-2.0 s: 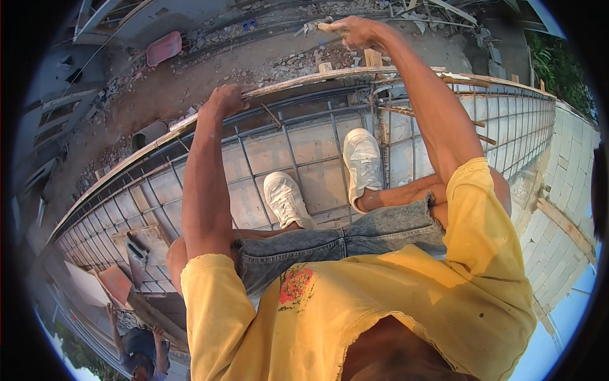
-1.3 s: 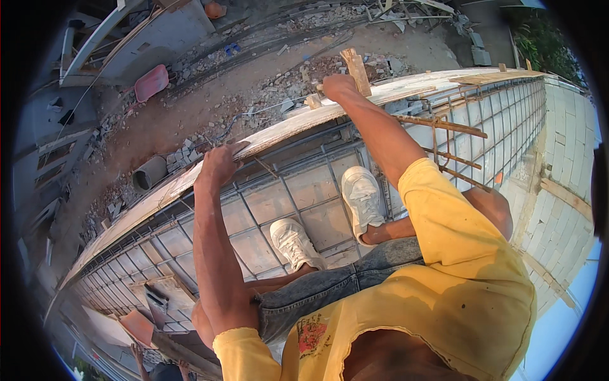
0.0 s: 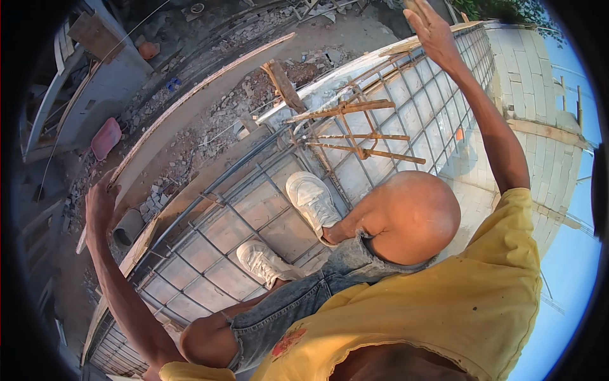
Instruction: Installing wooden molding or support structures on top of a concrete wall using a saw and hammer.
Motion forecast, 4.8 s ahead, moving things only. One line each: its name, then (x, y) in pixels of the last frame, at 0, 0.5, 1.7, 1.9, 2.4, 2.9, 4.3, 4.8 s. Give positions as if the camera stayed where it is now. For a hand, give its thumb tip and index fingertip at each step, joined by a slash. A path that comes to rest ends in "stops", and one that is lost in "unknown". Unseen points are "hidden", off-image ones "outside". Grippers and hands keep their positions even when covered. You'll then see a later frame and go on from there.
wooden-handled hammer: (415, 10) (352, 5) (320, 59) (333, 85) (340, 83) (329, 65) (281, 80) (291, 79)
long plywood board: (181, 110) (139, 177) (158, 180) (155, 188) (162, 177) (154, 167) (237, 144) (212, 161)
left hand: (116, 190)/(113, 171) (101, 278)/(94, 259) (115, 280)/(107, 261) (115, 285)/(107, 266) (117, 275)/(110, 255) (110, 278)/(103, 257) (190, 196)/(189, 178) (198, 186)/(194, 176)
right hand: (403, 16)/outside (353, 24)/(352, 12) (356, 70)/(336, 63) (358, 74)/(340, 65) (367, 83)/(347, 77) (354, 78)/(341, 66) (314, 100)/(307, 91) (319, 90)/(319, 82)

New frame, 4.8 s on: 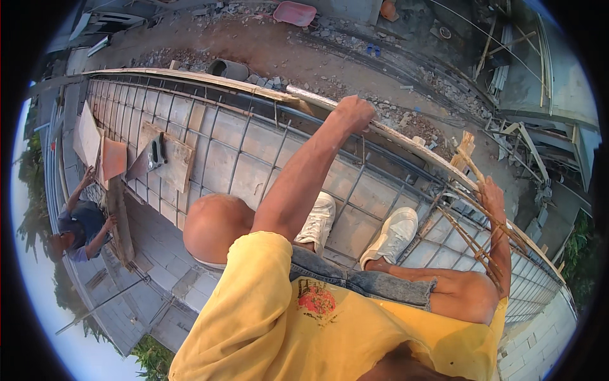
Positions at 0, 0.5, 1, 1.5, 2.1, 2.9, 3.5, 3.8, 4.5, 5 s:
wooden-handled hammer: (472, 166) (471, 166) (469, 161) (493, 170) (478, 4) (406, 121) (394, 121) (403, 123) stops
long plywood board: (390, 133) (391, 136) (391, 134) (385, 134) (394, 136) (380, 123) (362, 118) (374, 117) stops
left hand: (362, 129)/(368, 121) (362, 131)/(370, 119) (358, 126)/(360, 114) (355, 128)/(367, 119) (367, 123)/(372, 117) (361, 125)/(369, 113) (128, 183)/(112, 170) (121, 204)/(110, 199) (115, 200)/(105, 194) (115, 198)/(103, 189)
right hand: (475, 192)/(479, 189) (475, 190)/(479, 186) (474, 189)/(478, 185) (498, 203)/(498, 189) (491, 48)/(480, 26) (415, 149)/(418, 135) (420, 148)/(424, 139) stops

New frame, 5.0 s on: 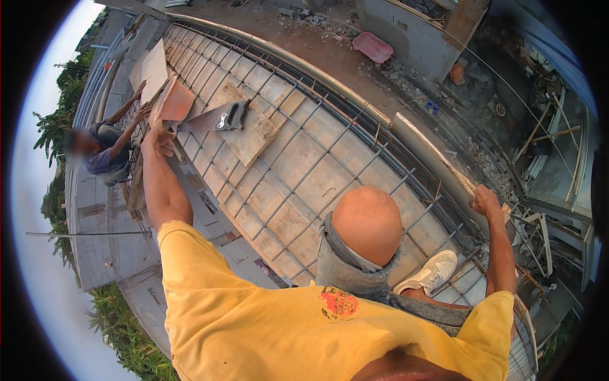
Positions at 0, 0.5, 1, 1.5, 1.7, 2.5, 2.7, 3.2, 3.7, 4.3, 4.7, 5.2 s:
wooden-handled hammer: (465, 181) (464, 181) (465, 182) (465, 182) (466, 183) (467, 183) (468, 185) (475, 188) (475, 186) (476, 186) (474, 186) (465, 183)
pale orange plastic bucket: (174, 101) (174, 101) (174, 101) (167, 111) (174, 128) (189, 152) (202, 147) (300, 180) (307, 183) stops
left hand: (172, 134)/(162, 119) (174, 134)/(163, 124) (177, 136)/(164, 123) (171, 133)/(157, 124) (169, 136)/(149, 124) (196, 164)/(190, 155) (201, 160)/(199, 159) (295, 231)/(300, 220) (298, 220)/(299, 205) (315, 185)/(317, 181) (320, 191)/(320, 189) (294, 222)/(293, 222)

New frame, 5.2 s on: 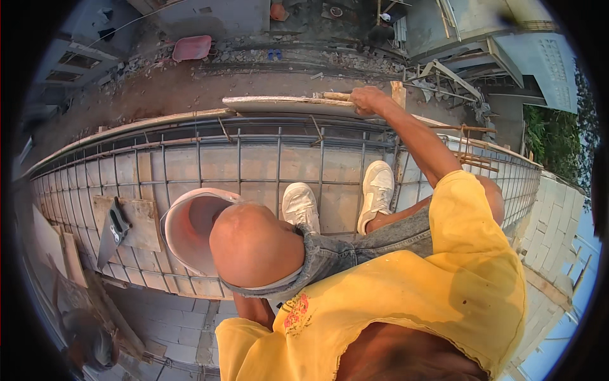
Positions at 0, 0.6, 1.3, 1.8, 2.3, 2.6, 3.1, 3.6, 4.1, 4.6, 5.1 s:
long plywood board: (319, 106) (314, 107) (323, 109) (323, 113) (326, 115) stops
left hand: (229, 261)/(230, 261) (207, 240)/(205, 240) (285, 67)/(283, 67) (262, 89)/(259, 89) (292, 91)/(289, 90) (295, 104)/(290, 103) (290, 102)/(286, 104) (288, 111)/(287, 110) (290, 115)/(295, 113) (283, 108)/(285, 110) (274, 117)/(277, 116)
right hand: (355, 108)/(355, 104) (356, 105)/(354, 104) (354, 111)/(350, 106) (352, 113)/(347, 109) (349, 118)/(346, 113) (348, 122)/(344, 115) (347, 124)/(344, 115) (348, 124)/(344, 117) (345, 127)/(340, 119) stops

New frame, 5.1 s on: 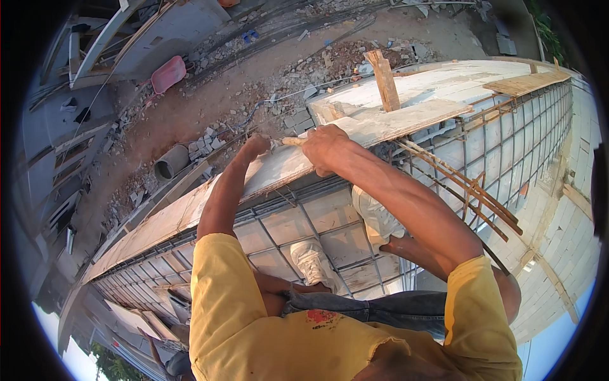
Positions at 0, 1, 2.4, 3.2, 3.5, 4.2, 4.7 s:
wooden-handled hammer: (293, 141) (295, 142) (273, 127) (248, 114) (297, 114) (293, 134) (295, 131)
long plywood board: (302, 158) (306, 159) (307, 163) (290, 160) (315, 157) (299, 156) (296, 151)
left hand: (262, 148)/(266, 144) (269, 144)/(270, 144) (272, 146)/(272, 145) (248, 147)/(246, 145) (275, 151)/(278, 151) (246, 205)/(243, 176) (239, 188)/(245, 169)
right hand: (324, 168)/(317, 155) (331, 180)/(322, 157) (286, 131)/(287, 131) (270, 124)/(261, 113) (304, 148)/(302, 126) (329, 146)/(315, 143) (327, 169)/(309, 130)

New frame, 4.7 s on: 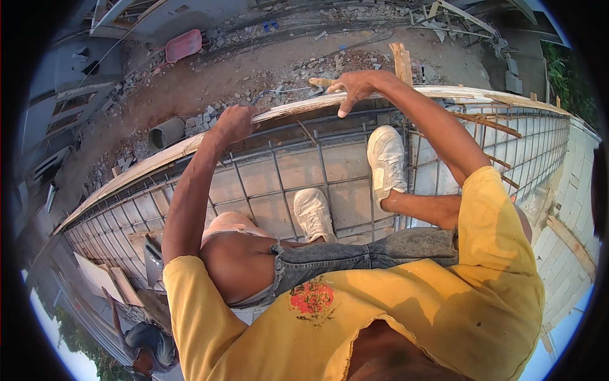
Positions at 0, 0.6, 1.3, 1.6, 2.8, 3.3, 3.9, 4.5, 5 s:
wooden-handled hammer: (323, 83) (324, 77) (302, 67) (307, 82) (309, 73) (305, 87) (292, 51) (299, 68) (310, 88)
long plywood board: (319, 102) (323, 102) (322, 106) (320, 110) (325, 104) (320, 109) (316, 105) (315, 106) (331, 105)
left hand: (256, 126)/(266, 109) (258, 126)/(271, 108) (250, 126)/(260, 116) (250, 130)/(262, 118) (250, 127)/(264, 114) (255, 129)/(260, 118) (239, 128)/(251, 118) (250, 131)/(252, 122) (264, 125)/(267, 113)
right hand: (347, 118)/(333, 89) (343, 82)/(346, 79) (320, 75)/(314, 67) (322, 90)/(314, 82) (322, 81)/(318, 68) (321, 84)/(313, 78) (309, 59)/(302, 50) (317, 80)/(308, 68) (331, 90)/(317, 81)

